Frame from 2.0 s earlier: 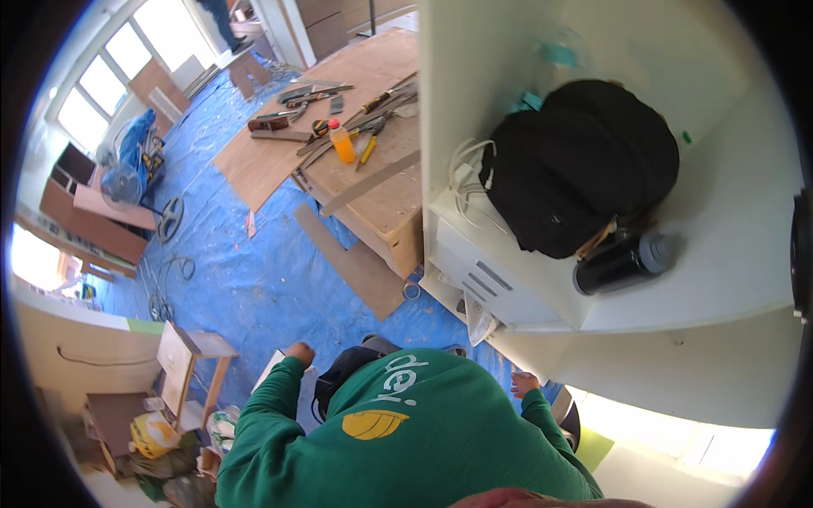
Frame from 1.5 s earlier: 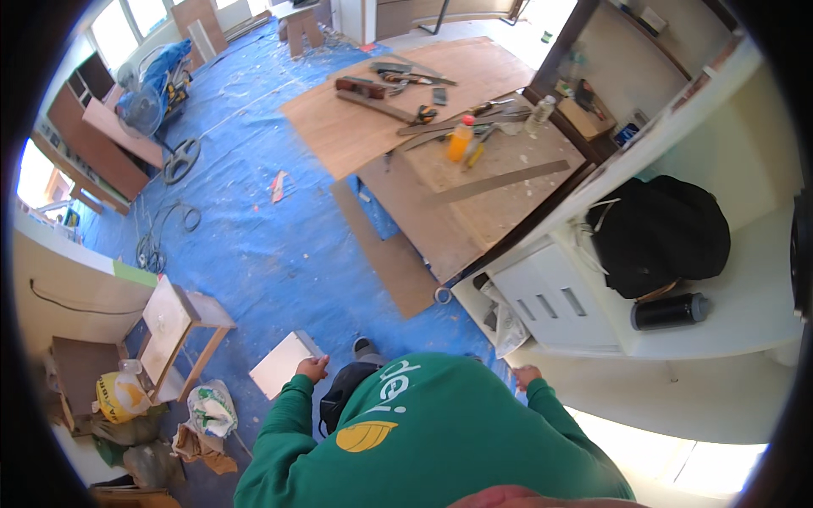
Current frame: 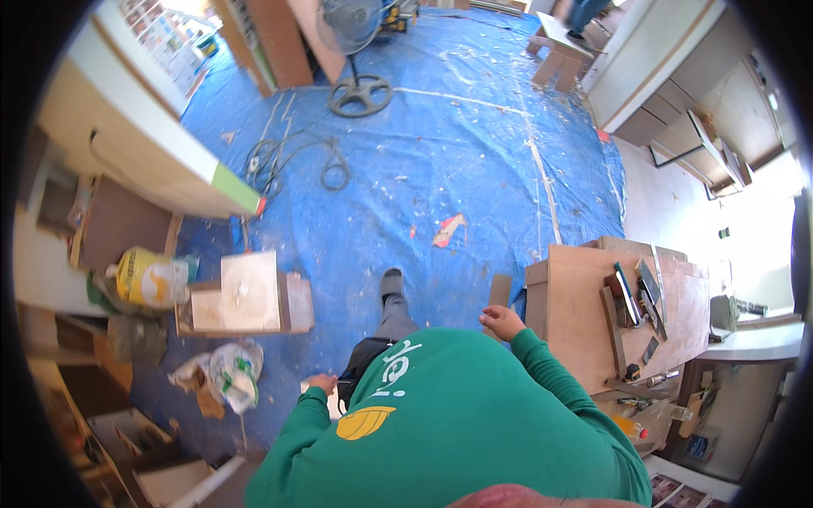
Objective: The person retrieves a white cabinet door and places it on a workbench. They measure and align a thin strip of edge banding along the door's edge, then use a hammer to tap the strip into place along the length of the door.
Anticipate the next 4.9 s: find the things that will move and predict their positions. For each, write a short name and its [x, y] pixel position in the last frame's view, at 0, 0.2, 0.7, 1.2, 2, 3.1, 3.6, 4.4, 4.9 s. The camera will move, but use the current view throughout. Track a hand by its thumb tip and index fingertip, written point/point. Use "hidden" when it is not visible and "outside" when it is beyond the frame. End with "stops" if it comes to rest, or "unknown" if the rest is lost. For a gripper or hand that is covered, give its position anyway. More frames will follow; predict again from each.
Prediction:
left hand: [339, 385]/[332, 382] [311, 327]/[308, 325] [412, 173]/[404, 178] [382, 178]/[377, 175] [529, 105]/[524, 107] [585, 140]/[584, 140] [626, 160]/[621, 158] [648, 174]/[641, 172] [656, 173]/[652, 169]
right hand: [479, 318]/[484, 312] [479, 307]/[486, 304] [483, 261]/[483, 266] [530, 209]/[528, 215] [595, 207]/[591, 212] [620, 241]/[615, 244] [628, 244]/[625, 243] [641, 236]/[637, 237] [680, 254]/[676, 255]

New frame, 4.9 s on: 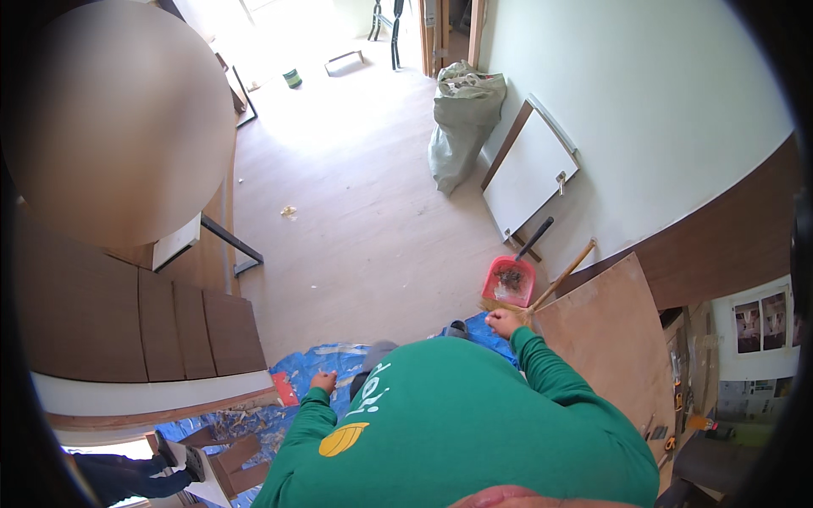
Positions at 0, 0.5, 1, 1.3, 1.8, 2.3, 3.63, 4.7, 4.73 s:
white cabinet door with hinges: [528, 174] [528, 174] [528, 174] [528, 174] [533, 171] [523, 170] [501, 74] [421, 371] [419, 373]
left hand: [335, 370]/[334, 379] [350, 306]/[340, 315] [353, 169]/[351, 176] [348, 199]/[343, 205] [349, 210]/[340, 215] [370, 148]/[364, 154] [439, 141]/[438, 157] [502, 246]/[492, 245] [507, 249]/[498, 247]
right hand: [484, 319]/[485, 320] [501, 270]/[501, 276] [544, 200]/[548, 206] [562, 169]/[569, 173] [564, 183]/[576, 183] [542, 168]/[550, 165] [519, 54]/[532, 56] [301, 462]/[320, 477] [303, 471]/[321, 484]

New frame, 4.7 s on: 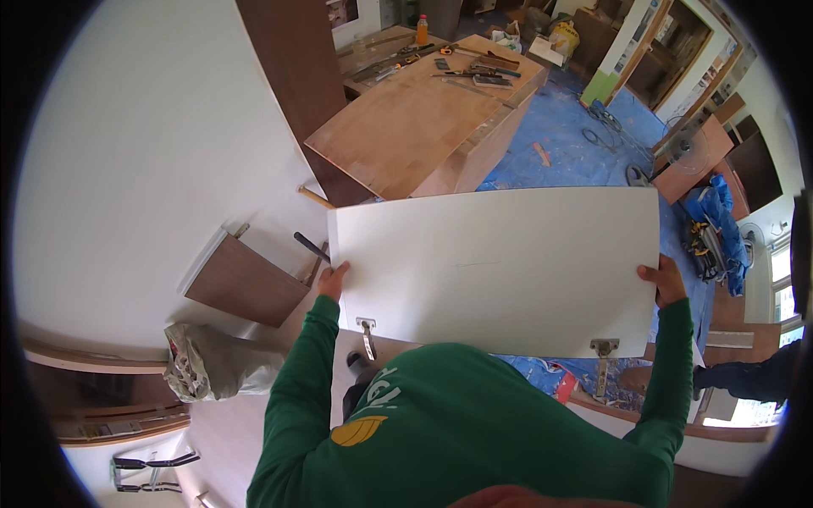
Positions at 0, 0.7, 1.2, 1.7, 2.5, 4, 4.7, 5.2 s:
white cabinet door with hinges: [495, 269] [506, 184] [466, 146] [451, 136] [447, 136] [438, 132] [457, 117] [457, 111]
left hand: [342, 261]/[343, 272] [398, 114]/[385, 127] [389, 92]/[376, 99] [377, 87]/[365, 94] [372, 86]/[361, 93] [392, 86]/[380, 77] [479, 138]/[479, 150] [500, 147]/[500, 165]
right hand: [638, 264]/[633, 251] [622, 243]/[613, 243] [564, 194]/[559, 201] [543, 177]/[540, 184] [537, 178]/[535, 184] [532, 182]/[528, 196] [593, 270]/[596, 274] [575, 211]/[574, 214]

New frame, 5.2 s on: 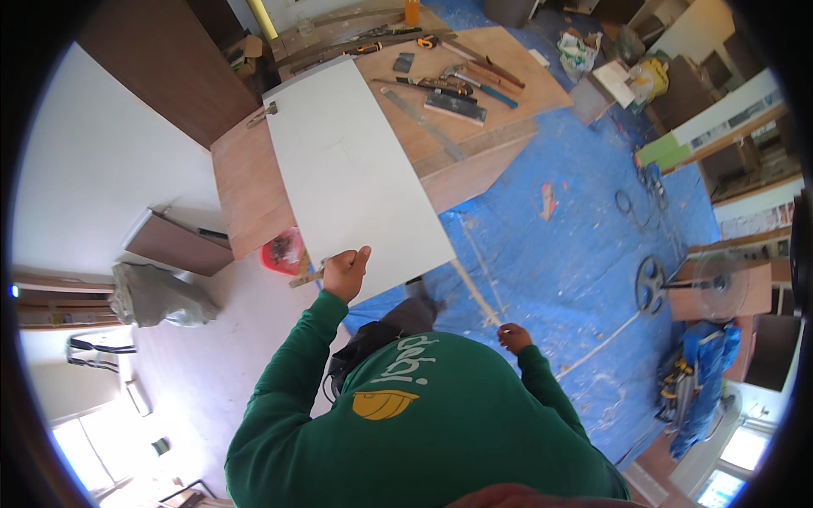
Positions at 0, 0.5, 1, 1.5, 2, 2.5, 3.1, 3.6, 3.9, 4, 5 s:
white cabinet door with hinges: [349, 168] [337, 169] [338, 182] stops
long brown edge banding strip: hidden [339, 3] [339, 3] [323, 36] [328, 9] [394, 9] [439, 49] [426, 71] stops
short brown edge banding strip: hidden hidden hidden hidden hidden hidden hidden [365, 36] [365, 36] [365, 36] [347, 45]
left hand: [366, 248]/[356, 272] [387, 170]/[364, 156] [376, 161]/[351, 160] stops
right hand: [497, 332]/[498, 332] [512, 216]/[512, 222] [369, 38]/[369, 36] [344, 40]/[338, 35] [338, 16]/[335, 15] [421, 24]/[411, 21] [470, 45]/[466, 45] [453, 44]/[451, 44] [425, 33]/[424, 33] [400, 34]/[401, 34] [352, 44]/[351, 44]

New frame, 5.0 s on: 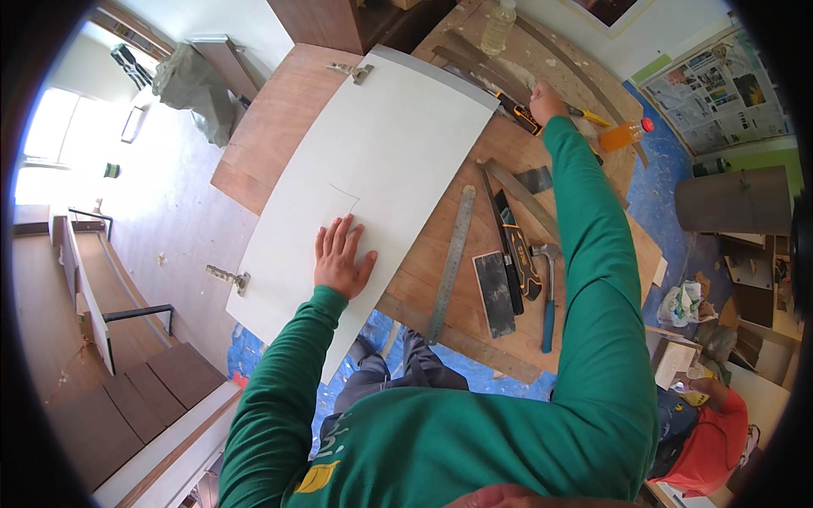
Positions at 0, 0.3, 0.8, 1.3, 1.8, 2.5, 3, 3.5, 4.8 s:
short brown edge banding strip: [523, 91] [581, 61] [518, 178] [328, 372] [273, 346] [275, 346] [282, 340] [254, 385] [248, 405]
left hand: [370, 253]/[359, 227] [370, 254]/[359, 226] [373, 248]/[358, 220] [306, 327]/[312, 323] [250, 315]/[240, 300] [247, 311]/[238, 290] [247, 312]/[237, 292] [232, 351]/[227, 335] [229, 366]/[232, 357]
right hand: [535, 94]/[535, 93] [573, 70]/[577, 72] [537, 120]/[510, 128] [340, 352]/[346, 362] [333, 367]/[337, 370] [344, 372]/[342, 368] [354, 376]/[353, 373] [302, 393]/[306, 381] [313, 414]/[312, 408]

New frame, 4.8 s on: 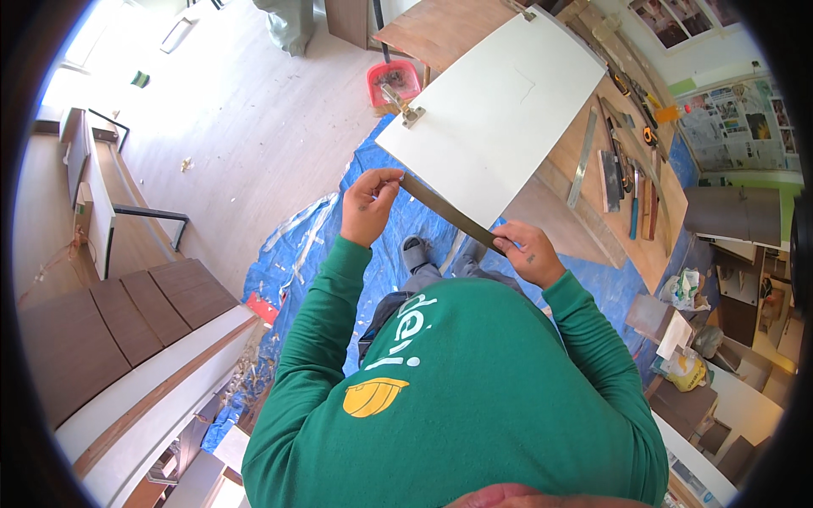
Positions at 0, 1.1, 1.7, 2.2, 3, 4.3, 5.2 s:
short brown edge banding strip: [447, 211] [457, 212] [460, 216] [454, 221] [471, 219] [689, 157] [655, 122]
left hand: [394, 184]/[399, 175] [395, 197]/[397, 193] [399, 196]/[403, 198] [398, 191]/[403, 200] [418, 180]/[418, 201] [458, 246]/[450, 261] [441, 298]/[434, 311]
right hand: [498, 242]/[495, 237] [515, 231]/[512, 226] [514, 237]/[511, 232] [507, 244]/[502, 239] [522, 249]/[520, 243] [680, 181]/[674, 175] [654, 135]/[649, 133]

